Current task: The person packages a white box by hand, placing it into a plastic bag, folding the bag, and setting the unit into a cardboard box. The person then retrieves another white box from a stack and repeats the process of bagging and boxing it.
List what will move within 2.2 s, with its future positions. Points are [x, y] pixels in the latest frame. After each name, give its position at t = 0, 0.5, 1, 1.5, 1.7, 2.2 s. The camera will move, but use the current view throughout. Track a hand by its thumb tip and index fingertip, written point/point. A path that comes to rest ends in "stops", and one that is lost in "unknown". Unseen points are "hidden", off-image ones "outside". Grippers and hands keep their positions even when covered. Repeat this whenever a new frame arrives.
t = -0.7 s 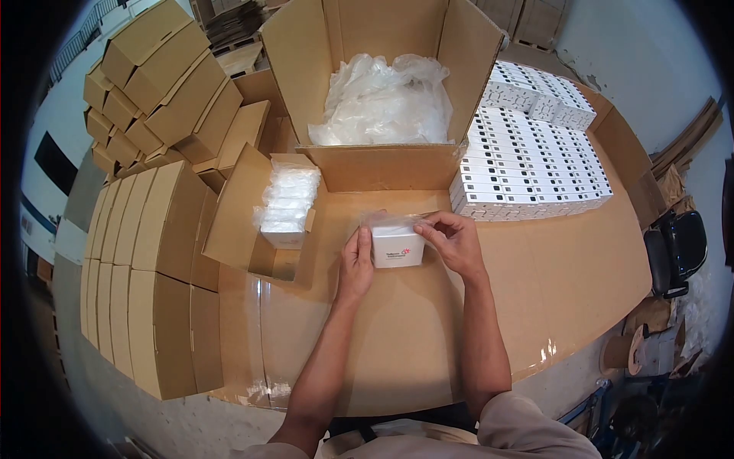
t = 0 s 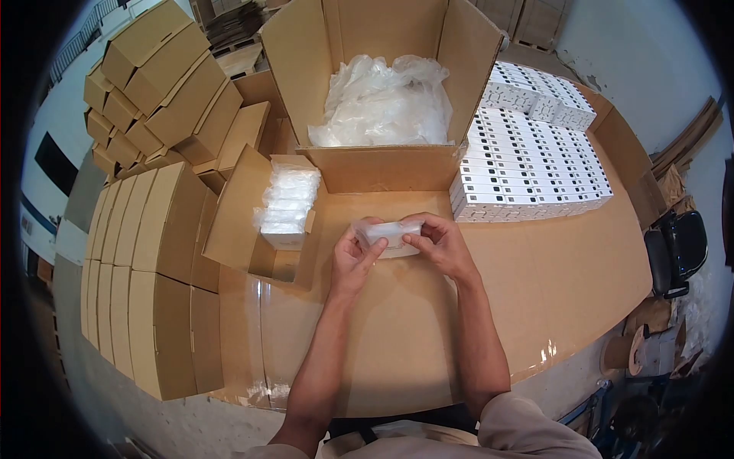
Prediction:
left hand: [381, 238]/[377, 220] [380, 234]/[371, 242] [377, 231]/[368, 240] [379, 232]/[370, 239] [377, 232]/[369, 232] [389, 246]/[383, 235]
right hand: [404, 239]/[401, 225] [413, 233]/[422, 238] [429, 240]/[427, 225] [416, 249]/[406, 231] [415, 247]/[409, 232] [418, 238]/[415, 225]

